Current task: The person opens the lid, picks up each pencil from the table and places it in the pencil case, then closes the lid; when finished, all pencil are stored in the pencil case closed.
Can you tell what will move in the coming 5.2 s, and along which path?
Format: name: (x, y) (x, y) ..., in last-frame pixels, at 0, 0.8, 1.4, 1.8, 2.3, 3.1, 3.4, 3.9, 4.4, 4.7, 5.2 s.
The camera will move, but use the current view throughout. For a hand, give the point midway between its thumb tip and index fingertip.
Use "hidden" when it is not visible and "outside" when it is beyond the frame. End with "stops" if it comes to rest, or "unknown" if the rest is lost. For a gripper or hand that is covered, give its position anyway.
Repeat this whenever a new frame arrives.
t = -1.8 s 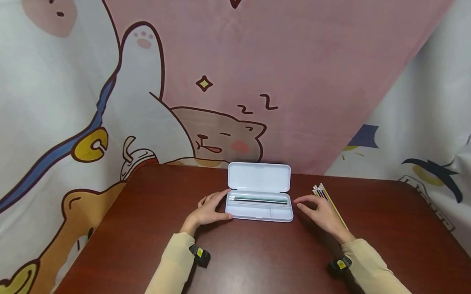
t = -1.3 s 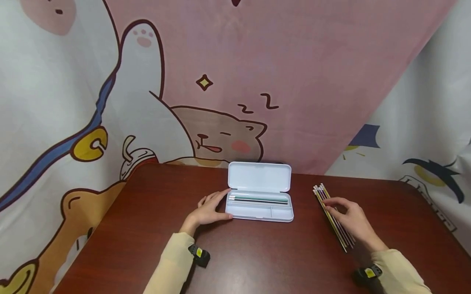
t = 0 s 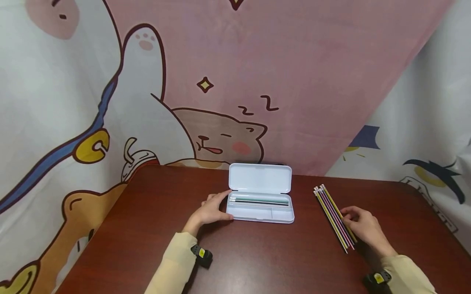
yellow pencil: (339, 213) (337, 205) (326, 206) (314, 208) (294, 210) (269, 205) (262, 204) stops
right hand: (349, 217) (353, 215) (345, 215) (333, 214) (314, 213) (288, 208) (282, 205) (276, 203) (273, 203) (274, 202) (283, 204)

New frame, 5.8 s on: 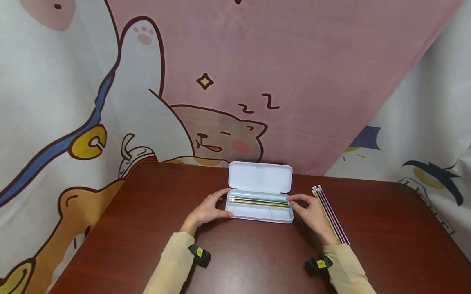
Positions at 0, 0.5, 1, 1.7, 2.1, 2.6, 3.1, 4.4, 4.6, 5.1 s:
blue pencil: (335, 215) (335, 215) (335, 215) (335, 215) (334, 214) (333, 214) (331, 210) (325, 204) (323, 205) (311, 209)
right hand: (295, 202) (314, 204) (330, 208) (342, 216) (342, 217) (341, 216) (343, 215) (342, 213) (339, 214) (327, 214)

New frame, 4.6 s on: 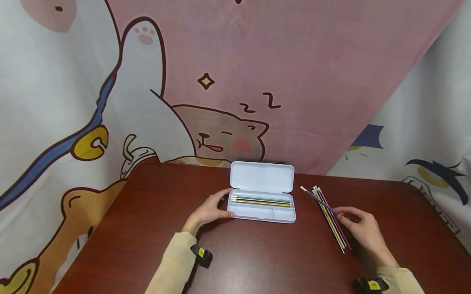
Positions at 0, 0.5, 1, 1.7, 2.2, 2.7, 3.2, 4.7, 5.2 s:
blue pencil: (325, 205) (313, 208) (302, 204) (284, 200) (270, 198) (260, 195) stops
right hand: (342, 213) (330, 214) (318, 210) (299, 205) (285, 201) (276, 197) (273, 195) (313, 203) (335, 209)

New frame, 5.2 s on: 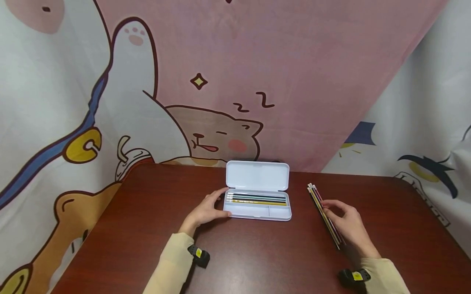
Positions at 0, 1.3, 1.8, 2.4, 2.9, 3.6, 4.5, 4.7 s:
red pencil: (319, 197) (328, 212) (328, 210) (333, 205) (333, 204) (312, 205) (273, 202) (266, 200)
right hand: (329, 206) (336, 213) (336, 211) (343, 210) (345, 210) (330, 212) (290, 204) (283, 201)

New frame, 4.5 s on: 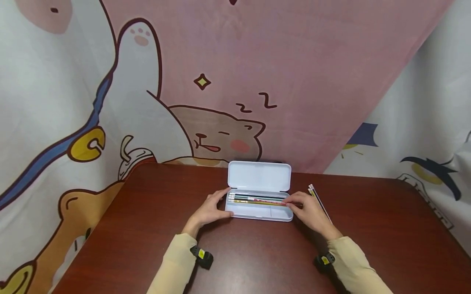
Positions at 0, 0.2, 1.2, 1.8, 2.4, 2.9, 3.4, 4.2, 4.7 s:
red pencil: (275, 203) (268, 200) (258, 200) stops
right hand: (291, 205) (284, 201) (272, 200) (290, 206) (312, 209) (331, 214) (336, 218) (337, 216) (333, 212)

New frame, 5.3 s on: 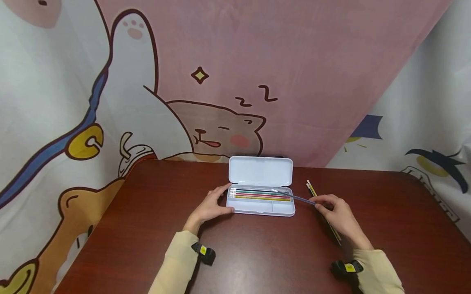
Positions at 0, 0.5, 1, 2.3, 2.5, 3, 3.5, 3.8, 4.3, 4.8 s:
dark blue pencil: (299, 198) (287, 196) (276, 197) (258, 192) stops
right hand: (320, 203) (307, 200) (296, 199) (274, 192) (276, 191) (289, 192) (312, 195) (322, 200) (331, 210) (332, 211)

